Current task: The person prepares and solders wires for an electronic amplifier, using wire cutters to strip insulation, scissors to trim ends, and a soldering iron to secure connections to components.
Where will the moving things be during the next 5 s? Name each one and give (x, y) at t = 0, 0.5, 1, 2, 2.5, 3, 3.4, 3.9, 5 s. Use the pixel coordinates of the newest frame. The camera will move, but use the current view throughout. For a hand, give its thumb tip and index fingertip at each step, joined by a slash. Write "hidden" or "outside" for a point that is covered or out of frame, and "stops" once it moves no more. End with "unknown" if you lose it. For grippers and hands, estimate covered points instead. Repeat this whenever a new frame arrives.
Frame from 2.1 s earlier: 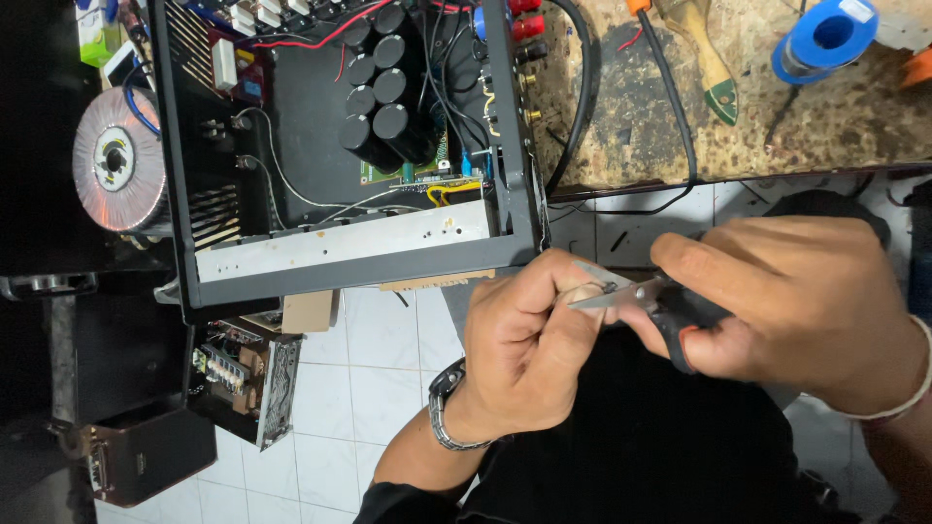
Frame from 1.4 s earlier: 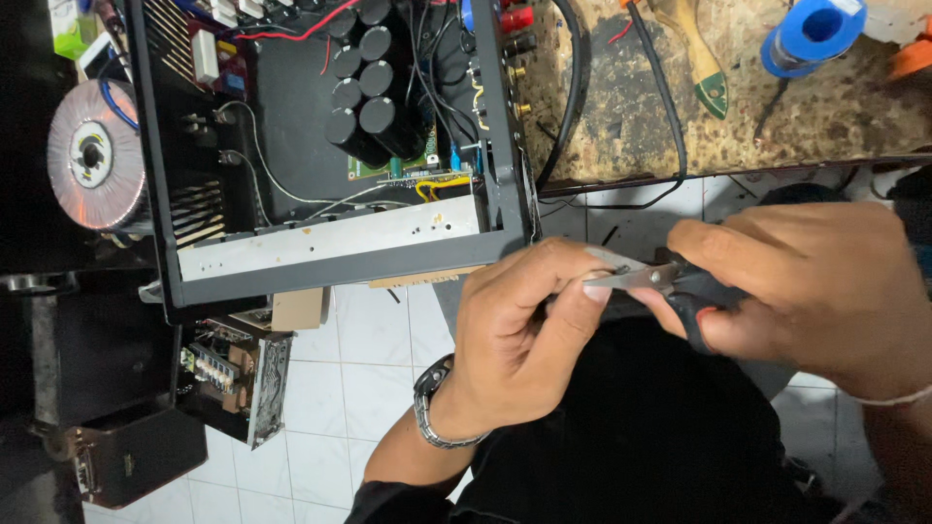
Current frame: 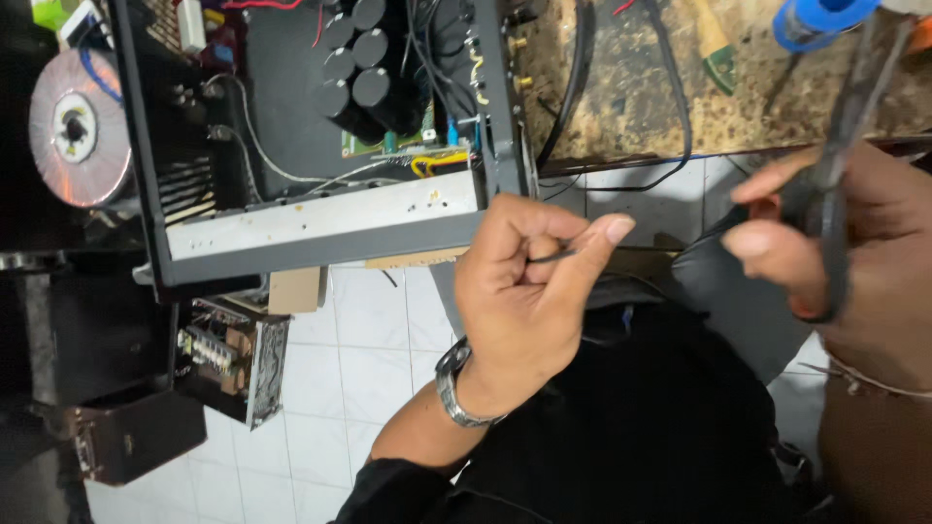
red and black scissors: (833, 167) (688, 270) (704, 161) (622, 74) stops
short black wire: (556, 256) (556, 264) (572, 285) (571, 304) (568, 309) (614, 244) (651, 257) (649, 259) (618, 273)
small blue insulating sleeve: hidden hidden hidden hidden hidden hidden (703, 238) (697, 244) (665, 252)
left hand: (613, 229)/(572, 246) (584, 257)/(593, 239) (607, 274)/(620, 256) (606, 286)/(626, 268) (602, 295)/(617, 280) (610, 259)/(628, 241) (638, 273)/(648, 265) (646, 271)/(650, 265) (646, 266)/(648, 275)
right hand: (726, 234)/(745, 192) (649, 345)/(654, 275) (651, 221)/(721, 177) (620, 127)/(639, 126) outside outside (719, 247)/(707, 216) (718, 256)/(698, 225) (703, 254)/(675, 241)

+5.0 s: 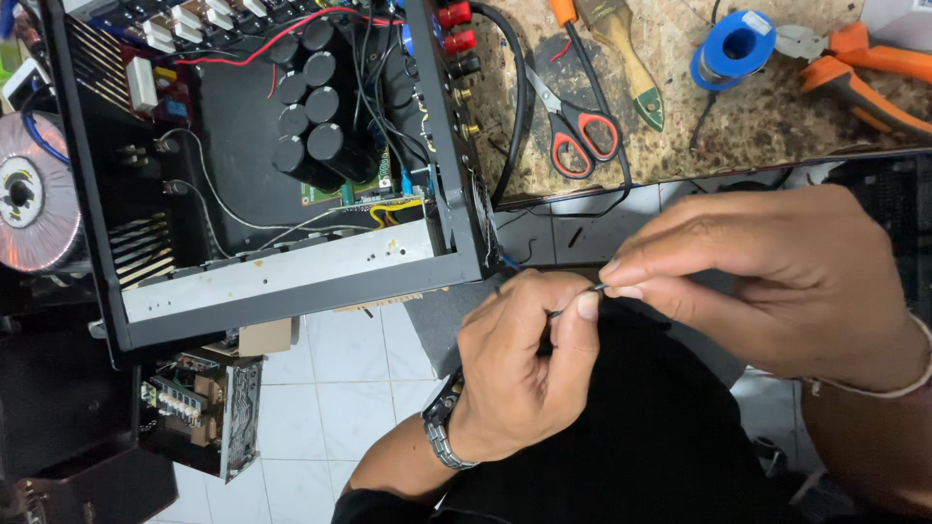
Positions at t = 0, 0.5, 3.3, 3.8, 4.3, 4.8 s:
short black wire: (562, 309) (559, 312) hidden (651, 275) (619, 276) (554, 273)
small blue insulating sleeve: (603, 287) (606, 294) (811, 310) (699, 268) (661, 276) hidden
right hand: (636, 287)/(611, 276) (631, 299)/(612, 282) (815, 353)/(751, 287) (716, 279)/(704, 260) (683, 280)/(670, 272) outside

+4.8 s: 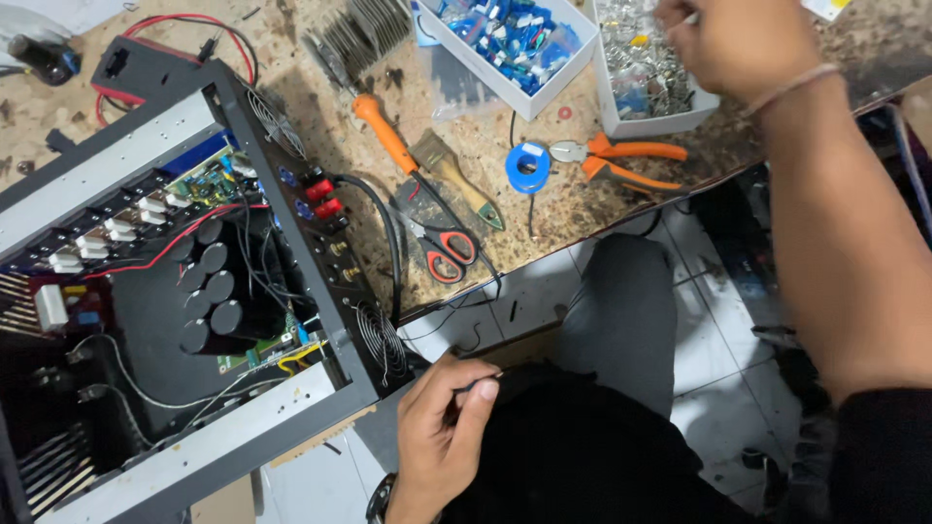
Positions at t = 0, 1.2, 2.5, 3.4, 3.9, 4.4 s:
short black wire: (466, 387) (455, 355) (432, 351) (460, 388) (437, 382) (412, 396)
small metal crimp terminal: hidden (557, 238) (458, 325) (483, 357) (470, 343) (445, 350)
orange-handled wire cutters: (600, 156) (600, 156) (600, 156) (600, 156) (600, 156) (636, 185)
left hand: (488, 383)/(495, 374) (470, 349)/(480, 328) (448, 342)/(455, 332) (474, 368)/(481, 368) (457, 359)/(472, 359) (431, 372)/(450, 364)
right hand: (685, 25)/(681, 26) (563, 231)/(551, 211) (463, 312)/(462, 324) (494, 352)/(491, 360) (630, 185)/(643, 156) (618, 211)/(651, 200)

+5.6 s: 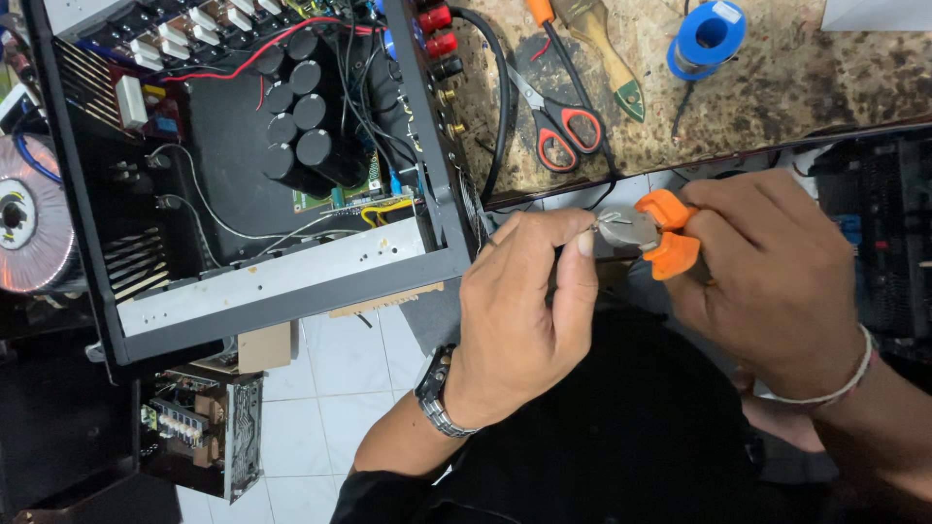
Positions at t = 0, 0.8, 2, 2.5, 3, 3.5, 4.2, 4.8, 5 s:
short black wire: (555, 277) (540, 276) (545, 284) (557, 285) (555, 286) (554, 283) (566, 281) (498, 282) (566, 286)
left hand: (580, 243)/(592, 231) (574, 243)/(585, 252) (577, 249)/(588, 246) (583, 247)/(593, 246) (583, 250)/(593, 249) (582, 243)/(591, 246) (586, 247)/(596, 242) (598, 265)/(591, 242) (586, 258)/(593, 249)
right hand: (655, 223)/(694, 239) (646, 228)/(683, 231) (643, 235)/(684, 225) (646, 238)/(694, 236) (645, 231)/(687, 234) (658, 236)/(696, 244) (655, 248)/(694, 237) (649, 236)/(689, 256) (648, 237)/(689, 245)

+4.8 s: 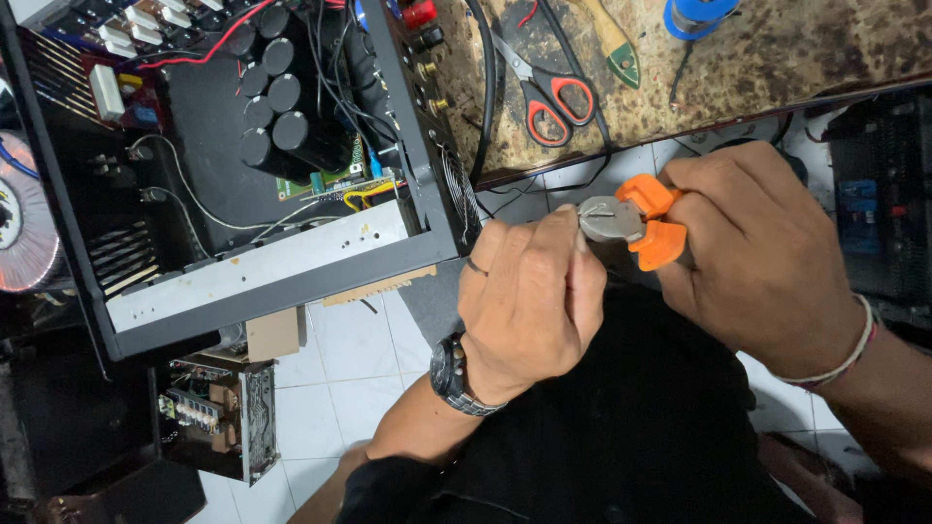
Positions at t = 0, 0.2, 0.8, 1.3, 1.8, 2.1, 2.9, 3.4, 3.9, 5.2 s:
short black wire: (476, 266) (548, 268) (542, 273) (545, 273) (540, 270) (544, 269) (539, 262) (531, 259) (538, 262) (642, 114)
small metal crimp terminal: (590, 211) (587, 212) (584, 212) (588, 212) (583, 209) (585, 208) (603, 211) (597, 211) (596, 210) (568, 163)
orange-handled wire cutters: (654, 221) (655, 213) (655, 214) (655, 216) (651, 212) (653, 217) (652, 219) (651, 213) (655, 215) (709, 66)
left hand: (580, 244)/(574, 220) (567, 238)/(576, 227) (565, 235)/(572, 225) (567, 235)/(573, 227) (566, 235)/(571, 226) (568, 232)/(573, 226) (575, 236)/(586, 242) (568, 232)/(575, 246) (568, 230)/(580, 238) (562, 183)/(576, 141)
right hand: (639, 211)/(682, 230) (639, 212)/(683, 219) (636, 210)/(688, 214) (631, 225)/(677, 208) (633, 216)/(674, 206) (631, 217)/(674, 222) (637, 220)/(650, 215) (630, 232)/(658, 200) (629, 230)/(680, 217) (663, 47)/(730, 73)

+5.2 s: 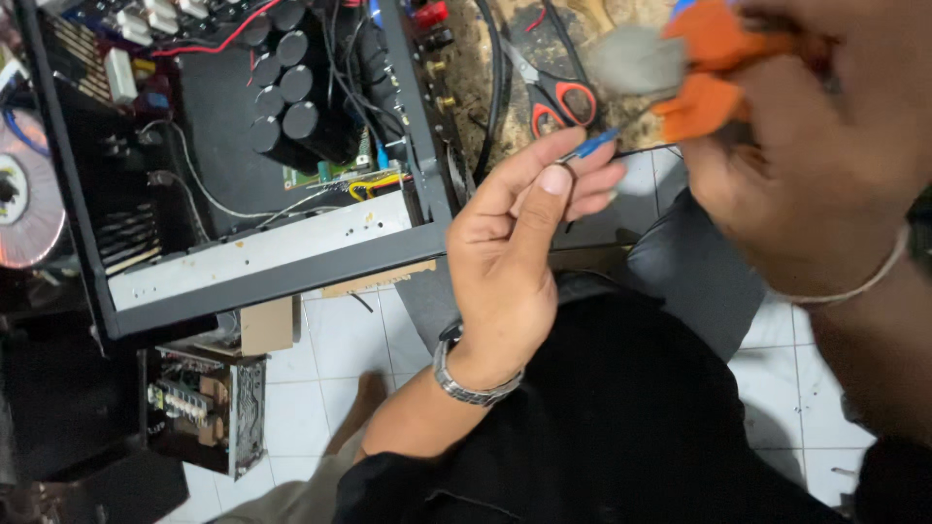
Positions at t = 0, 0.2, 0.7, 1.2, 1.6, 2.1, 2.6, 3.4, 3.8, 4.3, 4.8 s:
short black wire: (641, 114) (675, 116) (703, 52) (691, 99) (668, 40) (656, 42) (665, 53) (657, 53) (660, 50) outside (589, 120)
small blue insulating sleeve: (591, 146) (609, 149) (598, 133) (625, 119) (639, 121) (610, 126) (611, 137) (608, 138) (611, 135) (554, 142) (525, 223)
small metal crimp terminal: (568, 159) (580, 162) (587, 153) (590, 125) (621, 143) (596, 151) (592, 154) (587, 154) (591, 152) (531, 172) (504, 240)
orange-handled wire cutters: (706, 70) (736, 98) (873, 24) (809, 11) (758, 1) (660, 166) (654, 167) (652, 169) (655, 168) hidden hidden
left hand: (562, 177)/(577, 138) (564, 176)/(588, 137) (583, 173)/(584, 156) (563, 141)/(569, 118) (610, 165)/(610, 148) (578, 161)/(589, 163) (575, 169)/(583, 174) (572, 172)/(574, 177) (576, 168)/(576, 172) (513, 191)/(515, 187) (486, 246)/(492, 241)
right hand: (664, 50)/(726, 77) (672, 116)/(698, 160) (931, 244)/(865, 78) (921, 198)/(893, 153) (652, 52)/(663, 84) (648, 203)/(664, 175) (642, 193)/(668, 164) (646, 192)/(675, 167) (637, 192)/(660, 165) unknown

